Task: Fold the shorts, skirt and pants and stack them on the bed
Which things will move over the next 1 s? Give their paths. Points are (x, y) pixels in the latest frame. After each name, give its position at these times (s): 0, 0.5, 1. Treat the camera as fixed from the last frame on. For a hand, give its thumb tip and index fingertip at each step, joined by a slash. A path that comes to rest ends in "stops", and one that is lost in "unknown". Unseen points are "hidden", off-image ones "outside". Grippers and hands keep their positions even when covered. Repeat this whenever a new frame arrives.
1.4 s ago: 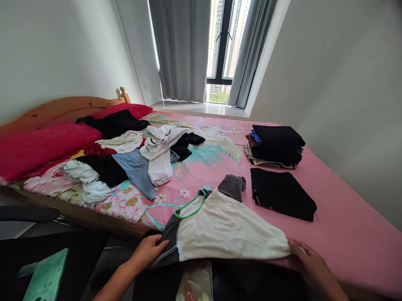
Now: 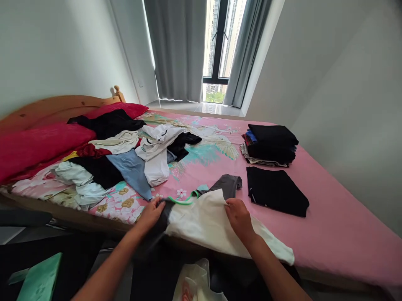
white shirt with gray sleeves and green collar: (204, 224) (203, 216) (197, 216)
left hand: (166, 200)/(167, 200) (217, 247)/(219, 244) (221, 259)/(226, 251)
right hand: (228, 206)/(226, 204) (195, 284)/(190, 285) (234, 256)/(231, 251)

